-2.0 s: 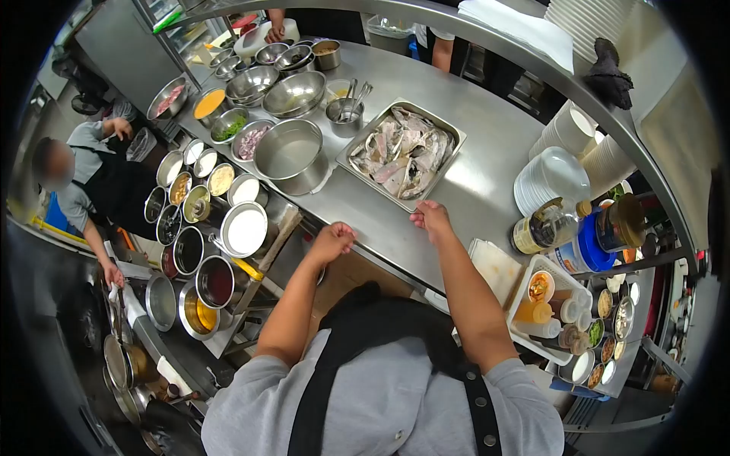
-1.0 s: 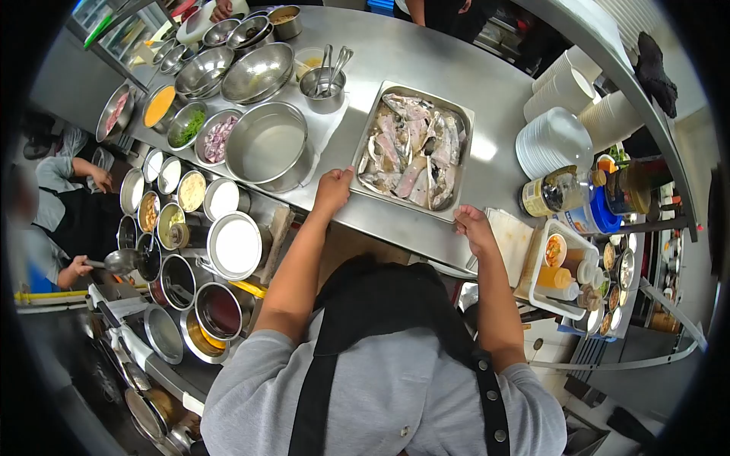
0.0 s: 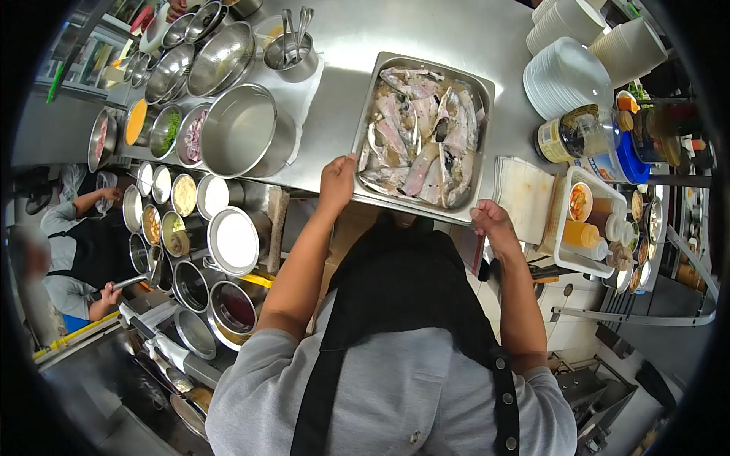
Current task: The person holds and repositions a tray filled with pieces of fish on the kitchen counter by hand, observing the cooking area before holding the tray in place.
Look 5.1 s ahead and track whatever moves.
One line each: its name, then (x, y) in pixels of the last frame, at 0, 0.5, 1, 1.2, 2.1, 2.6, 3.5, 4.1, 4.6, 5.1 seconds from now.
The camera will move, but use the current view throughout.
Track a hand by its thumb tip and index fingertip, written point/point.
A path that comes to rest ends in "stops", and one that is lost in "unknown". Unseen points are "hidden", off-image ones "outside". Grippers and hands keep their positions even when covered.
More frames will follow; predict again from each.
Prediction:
left hand: (351, 155)/(354, 176) (355, 165)/(359, 185) (356, 163)/(360, 180) (356, 162)/(360, 182) (355, 160)/(358, 180) (356, 162)/(361, 181) (357, 161)/(365, 169) (357, 150)/(362, 161) stops
right hand: (472, 210)/(474, 211) (480, 202)/(477, 209) stops

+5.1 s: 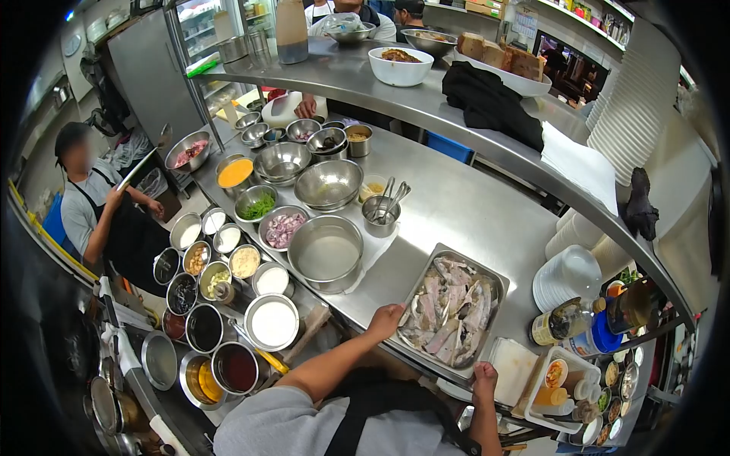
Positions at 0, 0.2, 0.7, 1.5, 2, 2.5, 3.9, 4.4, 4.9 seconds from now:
steel tray of fish pieces: (452, 309) (451, 309) (454, 305) (456, 306) (453, 302) (452, 292) (455, 288) stops
left hand: (403, 306)/(401, 315) (403, 305)/(400, 316) (404, 308)/(404, 318) (409, 306)/(404, 320) (406, 291)/(403, 302) (406, 284)/(404, 299) stops
right hand: (476, 363)/(474, 368) (476, 363)/(474, 368) (482, 356)/(482, 360) (483, 349)/(479, 353) (474, 347)/(471, 353) (480, 336)/(477, 342) (487, 330)/(480, 337) (484, 330)/(478, 340) (487, 330)/(485, 337)

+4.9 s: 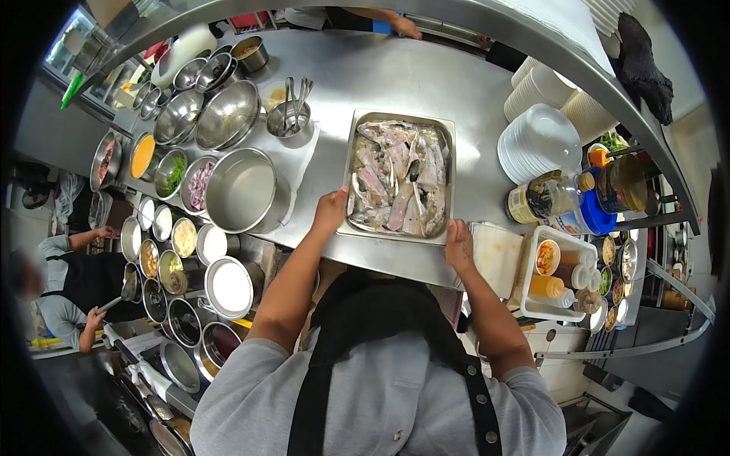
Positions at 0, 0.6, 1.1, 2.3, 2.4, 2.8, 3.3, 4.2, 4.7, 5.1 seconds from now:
right hand: (453, 220)/(453, 227) (452, 221)/(452, 228) (452, 223)/(451, 230) (456, 225)/(453, 231) (457, 225)/(453, 232) (450, 228)/(446, 235) (459, 205)/(451, 213) stops

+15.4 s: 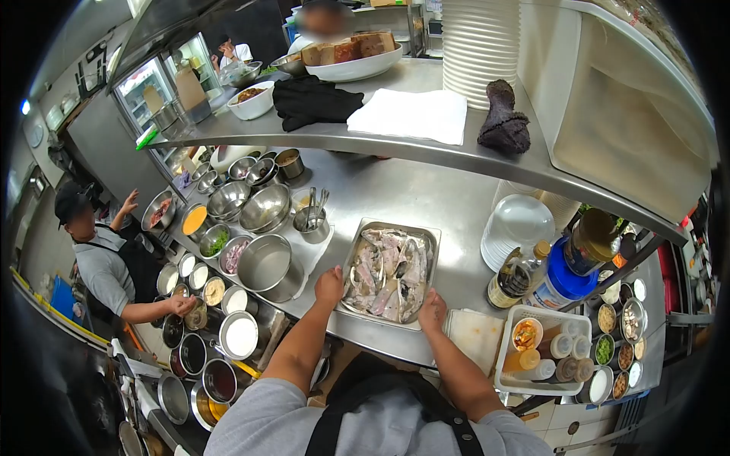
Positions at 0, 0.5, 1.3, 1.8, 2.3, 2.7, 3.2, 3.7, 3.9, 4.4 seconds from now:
steel tray of fish pieces: (388, 274) (389, 274) (389, 272) (387, 269) (378, 263) (375, 260) (379, 264) stops
left hand: (339, 268)/(337, 278) (339, 266)/(338, 277) (340, 265)/(341, 277) (339, 260)/(344, 273) (332, 253)/(335, 267) (332, 251)/(333, 265) (331, 268)/(329, 267) (433, 383)/(430, 380) (447, 388)/(442, 385) (472, 398)/(468, 391)
right hand: (432, 291)/(427, 301) (431, 291)/(427, 301) (433, 289)/(427, 300) (431, 286)/(425, 296) (420, 279)/(415, 290) (428, 299)/(423, 310) outside/(455, 433) unknown

